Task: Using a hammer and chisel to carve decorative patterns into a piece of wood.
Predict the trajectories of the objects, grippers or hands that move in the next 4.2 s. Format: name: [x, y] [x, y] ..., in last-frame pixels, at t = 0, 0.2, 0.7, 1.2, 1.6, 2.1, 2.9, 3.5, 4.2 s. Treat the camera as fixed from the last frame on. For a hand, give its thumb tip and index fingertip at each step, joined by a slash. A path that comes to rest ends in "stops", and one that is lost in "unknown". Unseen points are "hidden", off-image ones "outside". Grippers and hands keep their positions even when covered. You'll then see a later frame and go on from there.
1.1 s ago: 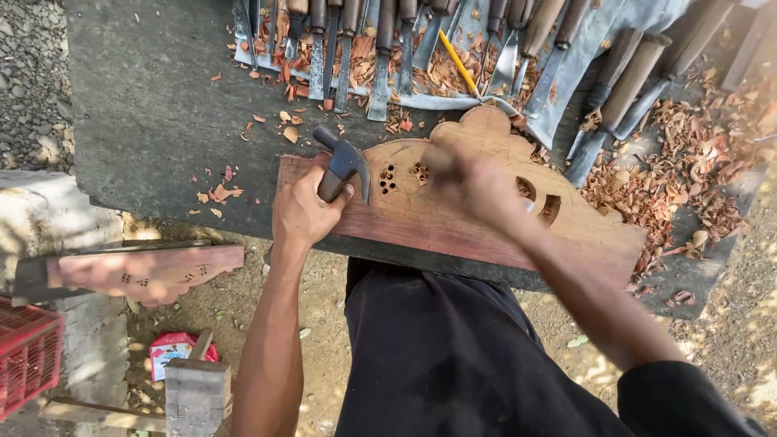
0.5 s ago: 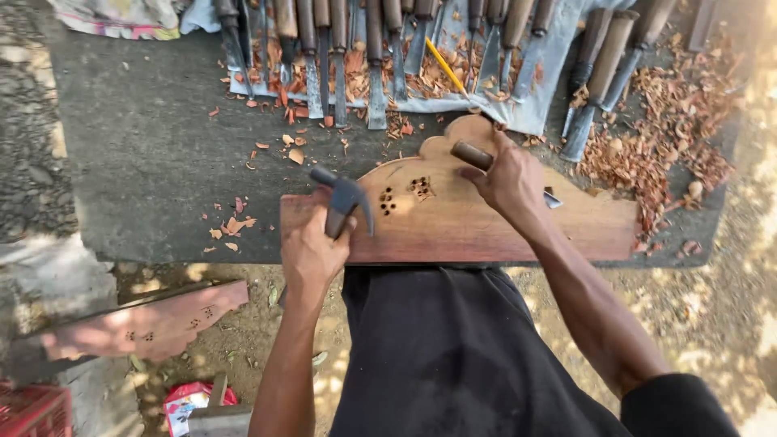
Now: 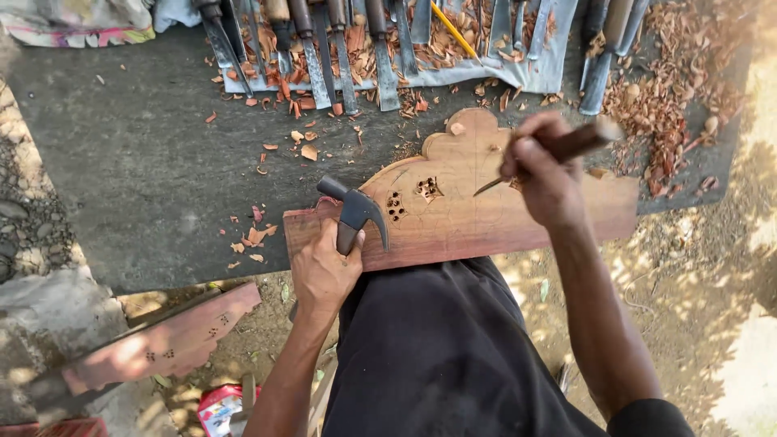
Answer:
claw hammer with wooden handle: [352, 221] [356, 211] [354, 223] [357, 230] [379, 225] [626, 297] [512, 212] [583, 261] [740, 373]
chisel with dark wooden handle: [549, 151] [534, 166] [538, 200] [530, 182] [500, 189] hidden hidden hidden hidden
left hand: [362, 234]/[338, 238] [365, 229]/[343, 234] [364, 236]/[341, 239] [364, 244]/[343, 248] [398, 246]/[376, 227] [551, 278]/[570, 269] [461, 224]/[485, 193] [498, 263]/[532, 247] [612, 331]/[655, 332]
right hand: [519, 145]/[521, 140] [497, 175]/[512, 158] [488, 209]/[505, 189] [481, 200]/[499, 185] [454, 196]/[474, 183] [463, 195]/[481, 173] [459, 195]/[470, 165] [460, 203]/[477, 176] [446, 206]/[458, 188]

